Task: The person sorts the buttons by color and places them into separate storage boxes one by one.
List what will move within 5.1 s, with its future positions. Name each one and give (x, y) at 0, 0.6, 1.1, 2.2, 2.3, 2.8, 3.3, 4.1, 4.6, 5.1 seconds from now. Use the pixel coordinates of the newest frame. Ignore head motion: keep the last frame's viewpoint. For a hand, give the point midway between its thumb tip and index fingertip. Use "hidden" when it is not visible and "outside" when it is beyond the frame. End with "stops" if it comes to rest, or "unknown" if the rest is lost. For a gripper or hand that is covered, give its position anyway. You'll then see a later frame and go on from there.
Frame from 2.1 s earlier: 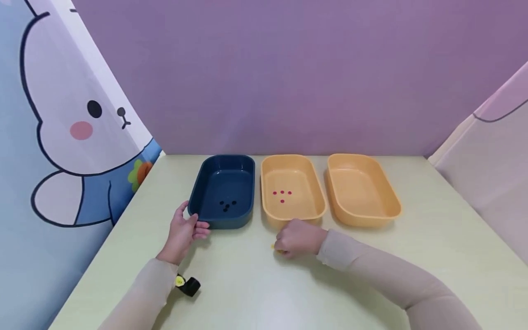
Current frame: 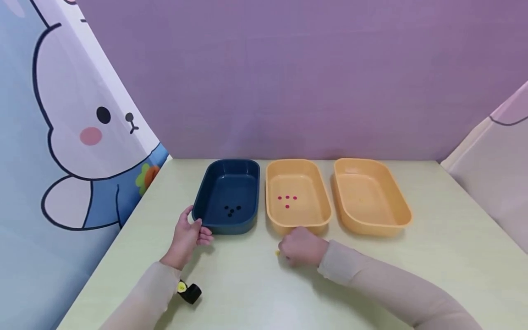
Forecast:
small yellow button: hidden hidden (327, 237) (379, 213) (378, 210) (371, 190) (367, 175) (365, 186) hidden hidden
right hand: (288, 255) (300, 252) (331, 239) (382, 217) (381, 214) (374, 194) (367, 179) (370, 190) (360, 188) (325, 182)

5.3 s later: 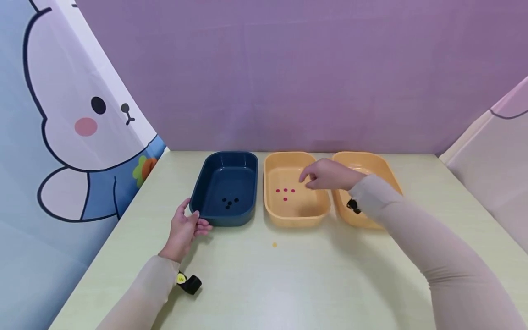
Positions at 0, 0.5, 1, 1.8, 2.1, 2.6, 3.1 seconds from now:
right hand: (303, 186) (281, 203) (279, 225) (270, 249) (272, 249) (277, 248) unknown

